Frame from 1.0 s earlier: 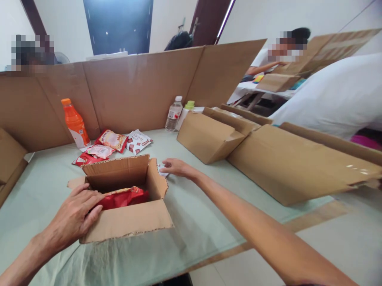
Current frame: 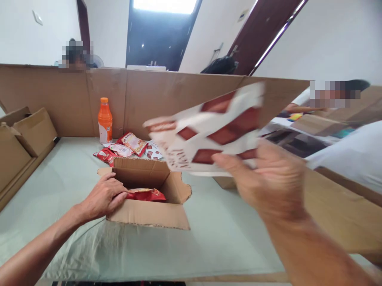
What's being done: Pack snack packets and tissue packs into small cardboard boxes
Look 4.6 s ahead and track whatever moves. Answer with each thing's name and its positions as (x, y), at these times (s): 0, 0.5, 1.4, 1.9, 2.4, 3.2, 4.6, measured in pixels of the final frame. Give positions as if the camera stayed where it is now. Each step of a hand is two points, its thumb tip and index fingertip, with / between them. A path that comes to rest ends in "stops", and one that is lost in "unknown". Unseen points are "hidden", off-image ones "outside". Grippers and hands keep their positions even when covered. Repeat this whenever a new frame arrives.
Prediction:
small cardboard box with clear tape: (147, 195) (146, 195) (151, 194) (155, 190) (150, 196) (149, 194) (148, 198)
white Super Meal pouch: (209, 133) (134, 187) (145, 187) (145, 187) (145, 187) (145, 187) hidden
white Super Meal pouch: (153, 152) (153, 152) (156, 150) (159, 148) (169, 148) (204, 148) (137, 184)
left hand: (126, 193)/(129, 198) (122, 191)/(126, 178) (121, 194)/(129, 199) (119, 194)/(130, 196) (119, 192)/(129, 196) (120, 192)/(127, 197) (124, 196)/(129, 199)
right hand: (208, 158)/(204, 159) (154, 188)/(145, 192) (157, 154)/(157, 150) (152, 157)/(154, 154) unknown

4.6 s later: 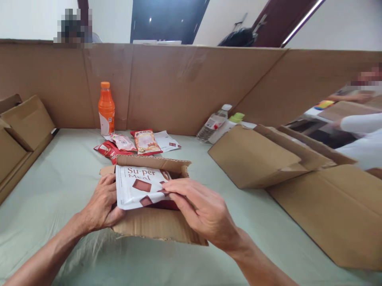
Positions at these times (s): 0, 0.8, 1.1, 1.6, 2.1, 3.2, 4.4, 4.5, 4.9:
white Super Meal pouch: (142, 187) (132, 186) (131, 186) (131, 184) (131, 185) (131, 186) (155, 171) (154, 174) (144, 182)
left hand: (127, 202)/(133, 204) (132, 211)/(135, 199) (131, 213)/(135, 199) (131, 205)/(134, 198) (129, 205)/(135, 200) (128, 202)/(131, 202) (128, 201)/(133, 200) (128, 201)/(133, 201) (127, 201)/(131, 190)
right hand: (174, 192)/(162, 194) (159, 198)/(149, 202) (158, 197)/(150, 201) (158, 199)/(150, 200) (154, 198)/(149, 198) (155, 199)/(153, 200) (175, 176)/(168, 180) (173, 174)/(168, 180) (156, 180)/(147, 183)

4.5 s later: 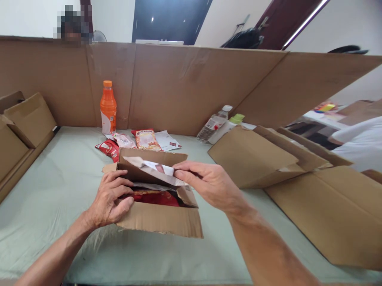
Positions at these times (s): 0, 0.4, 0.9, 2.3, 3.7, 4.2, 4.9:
small cardboard box with clear tape: (155, 197) (156, 200) (158, 208) (163, 207) (152, 196) (142, 200) (173, 196)
white Super Meal pouch: (155, 171) (145, 180) (146, 188) (157, 182) hidden hidden hidden
left hand: (130, 197)/(135, 197) (128, 197)/(133, 187) (129, 208)/(138, 193) (137, 236)/(141, 187) (122, 208)/(128, 182) (113, 215)/(115, 186) (156, 190)/(163, 175)
right hand: (174, 171)/(169, 177) (157, 178)/(148, 180) (155, 185)/(145, 189) (192, 173)/(189, 162) (188, 194)/(181, 177) (175, 199)/(169, 182) (238, 212)/(225, 197)

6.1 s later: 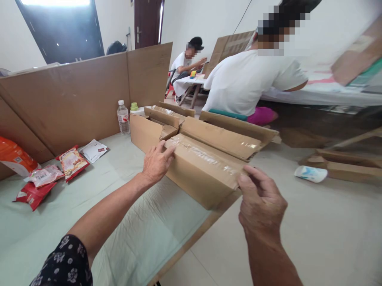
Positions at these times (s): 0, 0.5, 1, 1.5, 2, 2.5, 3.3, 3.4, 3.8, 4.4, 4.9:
small cardboard box with clear tape: (202, 171) (196, 166) (187, 175) (112, 219) stops
red snack packet with picture front: (34, 194) (34, 194) (34, 194) (34, 194) (34, 194) (34, 194) (39, 202) (40, 201) (36, 202) (35, 203) (29, 209)
left hand: (170, 157)/(175, 147) (168, 154)/(173, 147) (159, 174)/(162, 157) (120, 225)/(119, 208) outside/(123, 270) outside (49, 207)/(45, 204) (49, 207)/(45, 204) (50, 205)/(45, 201) (47, 208)/(43, 203) (35, 214)/(31, 208)
right hand: (240, 176)/(242, 167) (230, 169)/(256, 165) (235, 175)/(242, 172) (195, 210)/(210, 201) unknown

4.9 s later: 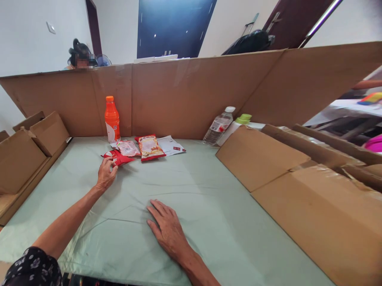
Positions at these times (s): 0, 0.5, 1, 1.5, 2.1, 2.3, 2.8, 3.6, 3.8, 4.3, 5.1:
red snack packet with picture front: (118, 158) (135, 166) (137, 186) (137, 189) (138, 189) (140, 191) (141, 191) (137, 195) (135, 196) (135, 196) (137, 190)
small open cardboard box: (20, 160) (20, 160) (20, 160) (20, 160) (20, 160) (20, 160) (20, 160) (20, 160) (20, 160) (19, 163) (96, 170)
left hand: (119, 163)/(116, 158) (125, 168)/(126, 172) (123, 195)/(121, 198) (126, 195)/(125, 196) (126, 197)/(132, 188) (124, 199)/(134, 190) (123, 199)/(134, 188) (117, 199)/(125, 186) (64, 168)/(62, 156) (9, 159)/(10, 151) (85, 181)/(94, 177)
right hand: (151, 220)/(145, 208) (153, 218)/(148, 201) (154, 217)/(148, 207) (156, 218)/(150, 209) (160, 207)/(154, 206) (160, 208)/(153, 207) (178, 194)/(172, 190) (144, 199)/(141, 189) (145, 201)/(142, 191) (144, 200)/(142, 191) (143, 205)/(134, 192)

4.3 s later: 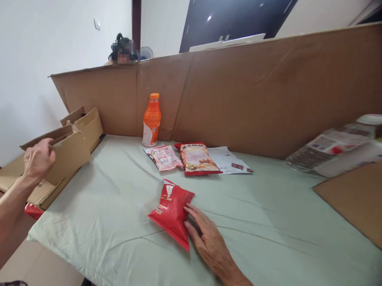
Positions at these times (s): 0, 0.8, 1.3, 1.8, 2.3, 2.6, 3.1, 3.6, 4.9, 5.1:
red snack packet with picture front: (173, 212) (178, 207) (239, 266) (243, 269) outside outside outside outside (245, 180) (229, 177)
small open cardboard box: (60, 155) (141, 181) (159, 202) (163, 206) (163, 206) (163, 206) (163, 206) (163, 206) (165, 209) (168, 209)
left hand: (52, 149)/(54, 142) (123, 189)/(133, 185) (134, 209)/(146, 214) (135, 224)/(150, 226) outside/(208, 274) outside/(213, 268) outside outside (141, 206)/(145, 202) (146, 200)/(147, 193)
right hand: (186, 222)/(182, 208) (185, 229)/(174, 210) outside/(256, 278) (226, 272)/(215, 233) outside/(271, 274) outside outside outside (216, 180)/(228, 177) (201, 180)/(212, 166)

